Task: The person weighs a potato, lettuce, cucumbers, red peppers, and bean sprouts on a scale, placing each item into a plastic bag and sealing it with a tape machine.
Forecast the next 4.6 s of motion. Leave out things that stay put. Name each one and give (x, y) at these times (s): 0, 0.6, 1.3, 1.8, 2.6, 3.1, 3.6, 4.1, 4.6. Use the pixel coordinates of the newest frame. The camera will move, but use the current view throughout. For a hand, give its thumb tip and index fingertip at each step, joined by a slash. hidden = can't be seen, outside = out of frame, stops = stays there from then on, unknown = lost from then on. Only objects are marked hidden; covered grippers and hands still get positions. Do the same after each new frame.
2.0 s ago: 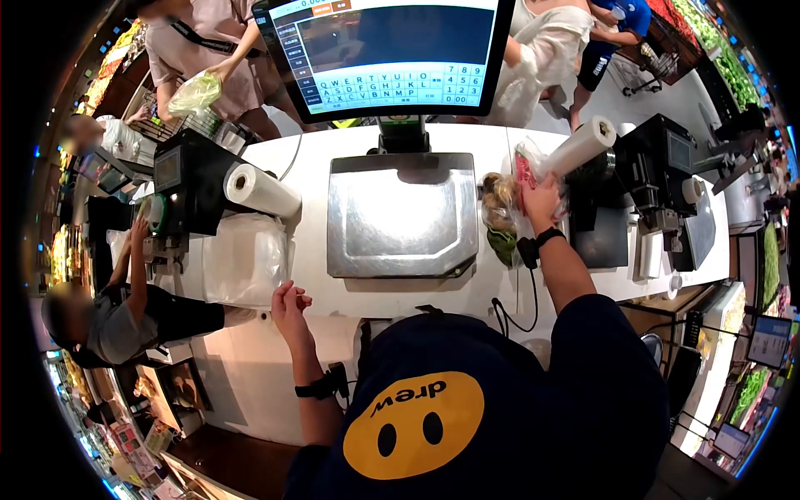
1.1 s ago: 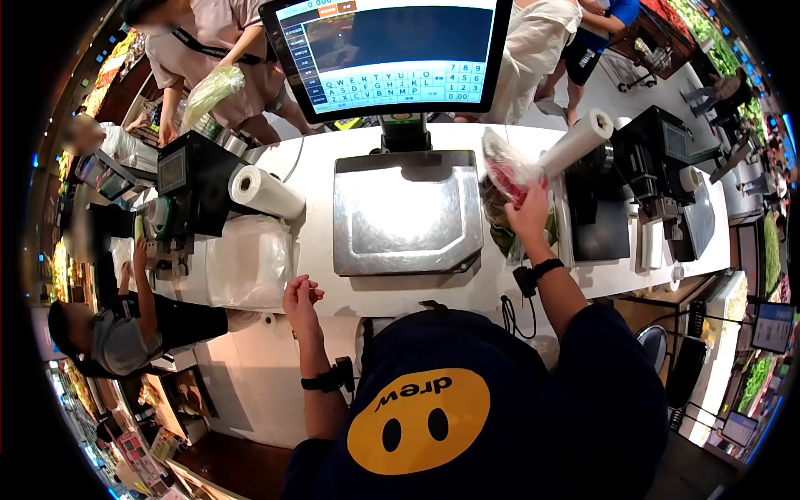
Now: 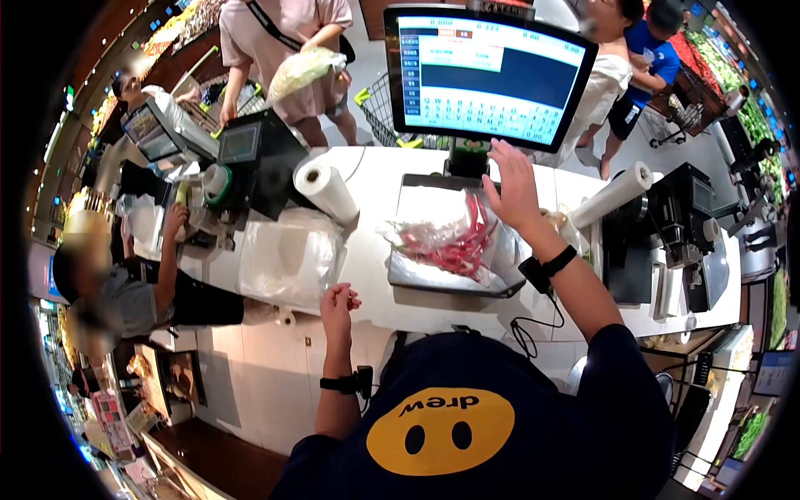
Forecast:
white price label: hidden hidden hidden hidden hidden (502, 307) (533, 345) (528, 344) hidden
left hand: (344, 289)/(349, 286) (303, 267)/(308, 265) (385, 240)/(383, 232) (414, 234)/(406, 218) (413, 227)/(409, 228) (372, 199)/(376, 207) (372, 215)/(373, 222) (379, 218)/(379, 224) (366, 219)/(369, 224)
right hand: (489, 178)/(492, 154) (429, 105)/(434, 86) (528, 314)/(538, 307) (513, 304)/(517, 299) (515, 299)/(517, 297) (513, 304)/(517, 303) (537, 338)/(542, 344) (533, 339)/(535, 349) (556, 227)/(559, 230)

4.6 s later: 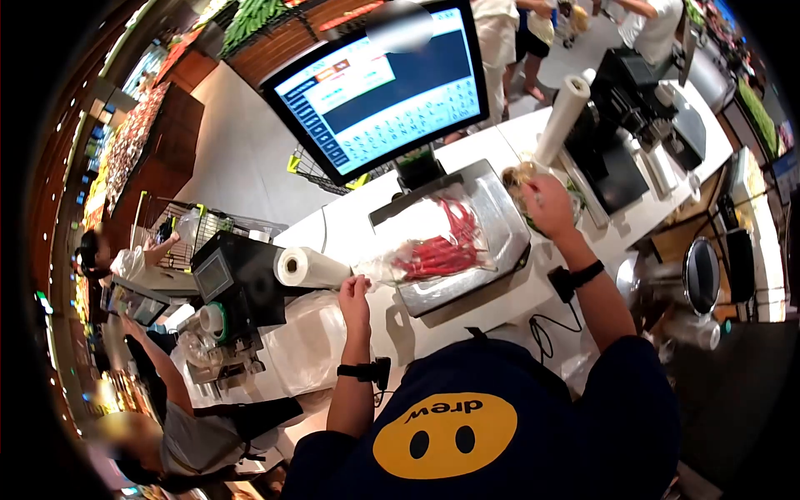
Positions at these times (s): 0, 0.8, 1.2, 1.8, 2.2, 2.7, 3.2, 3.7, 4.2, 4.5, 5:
plastic bag of red peppers: (434, 246) (436, 248) (436, 248) (436, 248) (436, 248) (430, 241) (433, 253) (415, 273) (420, 291) (430, 293) (447, 289)
white price label: hidden hidden hidden hidden (496, 228) (489, 216) (451, 232) hidden hidden hidden hidden
left hand: (359, 277)/(364, 279) (339, 308)/(346, 308) (357, 302)/(364, 304) (369, 302)/(376, 304) (420, 287)/(421, 279) (472, 254)/(456, 230) (375, 267)/(379, 269) (385, 269)/(388, 268) (370, 306)/(371, 302) (381, 320)/(383, 315) (403, 292)/(402, 287)
right hand: (527, 187)/(531, 187) (434, 141)/(435, 124) (566, 250)/(570, 245) (527, 265)/(530, 263) (515, 219)/(508, 225) (484, 217)/(490, 212) (498, 226)/(493, 220) (440, 245)/(423, 224) (475, 262)/(476, 237) (475, 247)/(481, 231) (446, 268)/(442, 252)

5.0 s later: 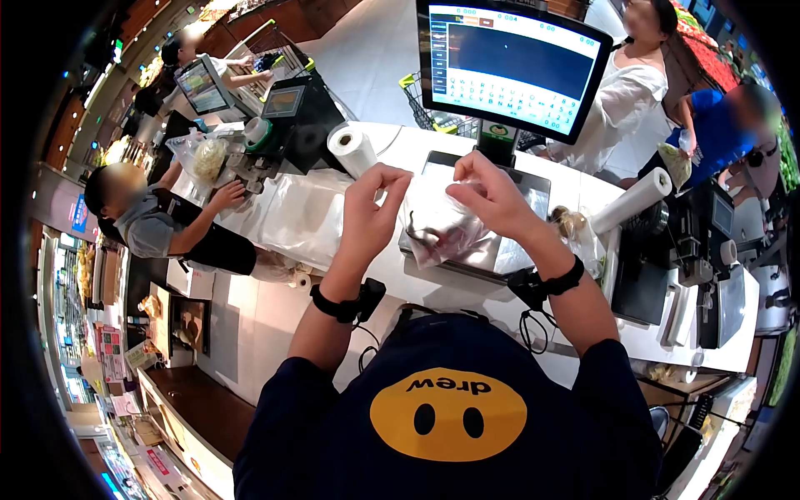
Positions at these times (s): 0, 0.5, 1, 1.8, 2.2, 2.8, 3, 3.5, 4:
plastic bag of red peppers: (440, 227) (400, 222) (345, 209) (297, 206) (286, 201) (293, 198) (290, 200) (400, 222) (571, 195)
left hand: (405, 181)/(408, 178) (405, 233)/(407, 197) (327, 195)/(336, 198) (267, 185)/(269, 186) (254, 173)/(253, 177) (254, 170)/(252, 177) (248, 168)/(250, 174) (285, 212)/(289, 217) (357, 222)/(362, 229)
right hand: (448, 188)/(455, 178) (370, 199)/(374, 192) (301, 204)/(301, 145) (278, 206)/(279, 196) (271, 198)/(274, 191) (271, 199)/(281, 189) (269, 205)/(282, 194) (428, 183)/(429, 185) (613, 200)/(613, 197)

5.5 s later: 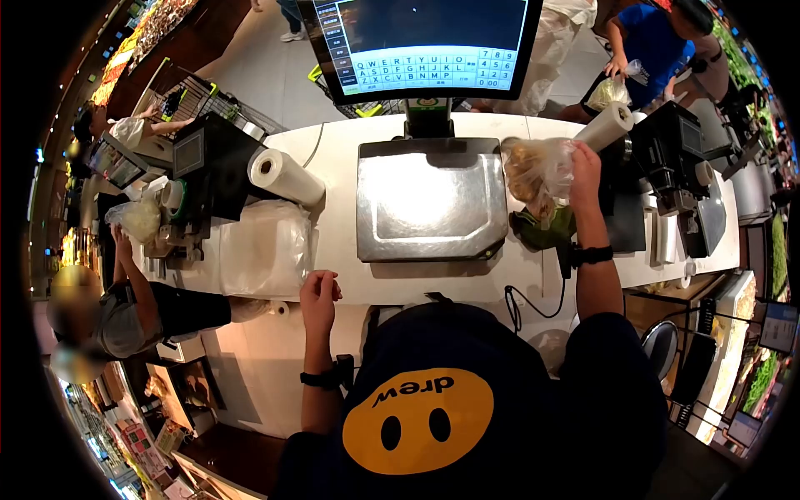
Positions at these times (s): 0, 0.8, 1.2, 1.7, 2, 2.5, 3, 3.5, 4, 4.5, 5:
plastic bag of potatoes: (538, 171) (409, 203) (407, 206) (407, 206) (407, 206) (412, 204) (412, 206) (413, 203) (409, 205) (399, 212) (393, 207)
white price label: hidden hidden hidden hidden hidden hidden (500, 255) (499, 276) (439, 184) (430, 188) hidden
left hand: (329, 273)/(335, 277) (333, 273)/(340, 277) (325, 274)/(332, 277) (325, 276)/(329, 285) (369, 275)/(362, 256) (394, 239)/(383, 238) (377, 247)/(377, 250) (375, 250)/(380, 250) (382, 263)/(383, 268) (329, 282)/(305, 259) (333, 251)/(333, 232)
right hand: (569, 149)/(559, 144) (399, 247)/(397, 219) (371, 107)/(369, 71) (428, 120)/(429, 80) (527, 226)/(533, 210) (501, 260)/(506, 250) (498, 258)/(504, 251) (503, 268)/(506, 268) (435, 180)/(446, 183) (438, 213)/(430, 170) (351, 211)/(358, 198)

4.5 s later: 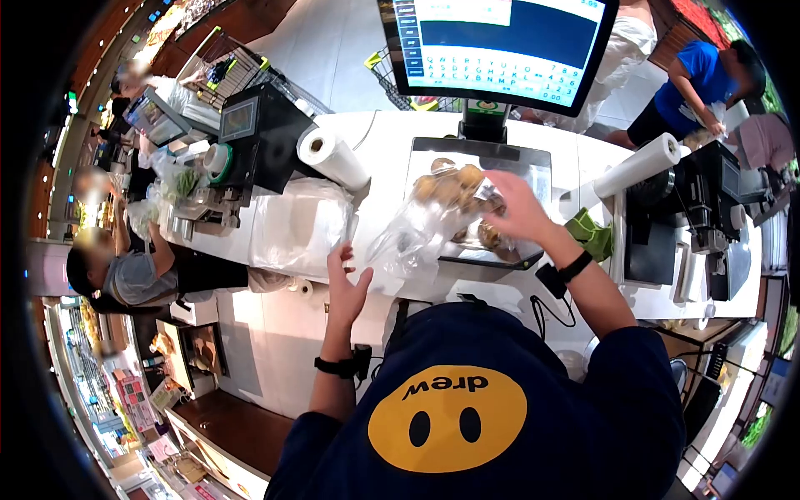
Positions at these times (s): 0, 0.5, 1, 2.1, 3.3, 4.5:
plastic bag of potatoes: (450, 210) (448, 204) (376, 242) (251, 225) (390, 236) hidden
white price label: (484, 191) hidden hidden hidden (374, 248) hidden
left hand: (368, 269)/(348, 242) (381, 239)/(385, 220) (405, 229)/(395, 203) (214, 204)/(221, 206) (237, 231)/(243, 229) (378, 251)/(384, 249)
right hand: (488, 217)/(486, 173) (407, 201)/(414, 190) (363, 241)/(364, 199) (263, 232)/(267, 214) (428, 220)/(421, 235) (634, 233)/(626, 230)

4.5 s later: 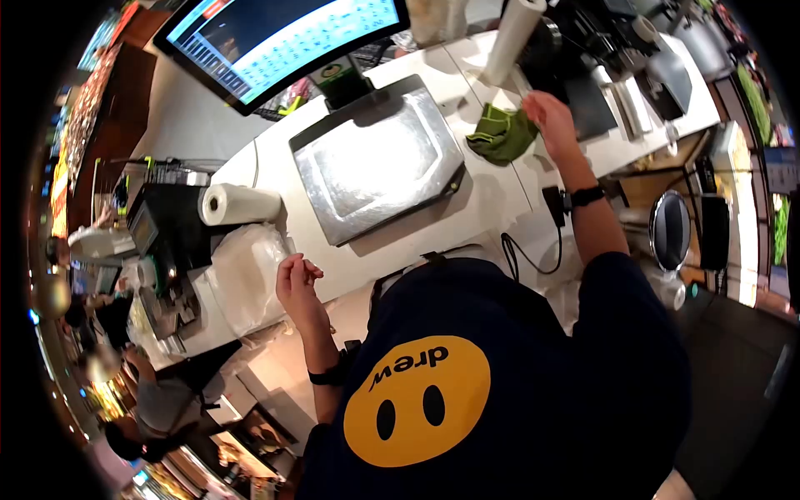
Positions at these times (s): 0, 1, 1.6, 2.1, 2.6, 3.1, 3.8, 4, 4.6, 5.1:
plastic bag of bean sprouts: hidden hidden hidden hidden hidden hidden (404, 122) (404, 122) (404, 122) (380, 132)
white price label: hidden (492, 247) (507, 402) (540, 422) (528, 413) hidden hidden hidden hidden hidden
left hand: (297, 261)/(301, 256) (295, 284)/(301, 284) (432, 324)/(435, 326) (558, 386)/(556, 386) (588, 404)/(585, 404) (567, 400)/(564, 399) (516, 391)/(516, 390) (455, 375)/(458, 372) (354, 310)/(360, 309) (375, 270)/(380, 267)
right hand: (538, 95)/(528, 97) (501, 255)/(498, 247) (496, 399)/(507, 400) (541, 427)/(541, 424) (530, 417)/(530, 416) (530, 417)/(526, 419) (549, 391)/(551, 398) (549, 345)/(556, 344) (448, 185)/(459, 164) (378, 100)/(386, 81)

